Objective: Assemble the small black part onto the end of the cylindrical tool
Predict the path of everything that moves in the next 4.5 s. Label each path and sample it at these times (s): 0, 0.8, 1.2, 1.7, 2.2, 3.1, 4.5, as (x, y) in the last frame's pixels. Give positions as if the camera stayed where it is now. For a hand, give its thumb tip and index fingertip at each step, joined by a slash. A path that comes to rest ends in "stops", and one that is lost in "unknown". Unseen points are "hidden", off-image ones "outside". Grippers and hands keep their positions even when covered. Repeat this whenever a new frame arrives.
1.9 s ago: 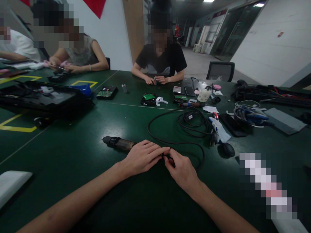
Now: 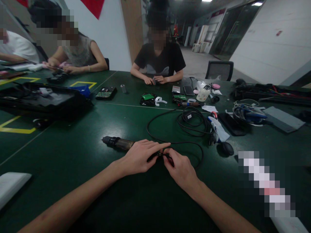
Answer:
corded cylindrical electric screwdriver: (131, 146) (131, 146) (131, 147) (131, 147) (95, 135) (110, 138) (131, 152)
left hand: (159, 156)/(170, 144) (159, 155)/(168, 145) (160, 155)/(167, 145) (159, 157)/(163, 153) (124, 132)/(128, 130) (153, 154)/(156, 147) (159, 155)/(164, 148)
right hand: (166, 158)/(163, 156) (166, 157)/(164, 155) (166, 157)/(164, 155) (164, 157)/(162, 155) (169, 155)/(166, 148) (163, 163)/(158, 156) (176, 150)/(175, 149)

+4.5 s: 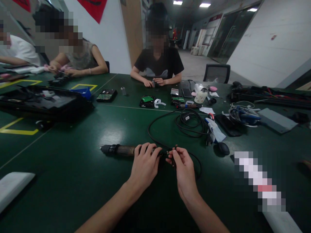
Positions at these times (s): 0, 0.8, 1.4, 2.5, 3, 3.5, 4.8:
corded cylindrical electric screwdriver: (131, 152) (133, 144) (133, 141) (131, 145) stops
left hand: (158, 155)/(162, 148) (159, 148)/(163, 144) (159, 147)/(161, 145) (158, 152)/(160, 148) stops
right hand: (174, 150)/(173, 149) (168, 147)/(166, 145) (168, 149)/(166, 147) (166, 152)/(163, 151) (166, 153)/(162, 152) stops

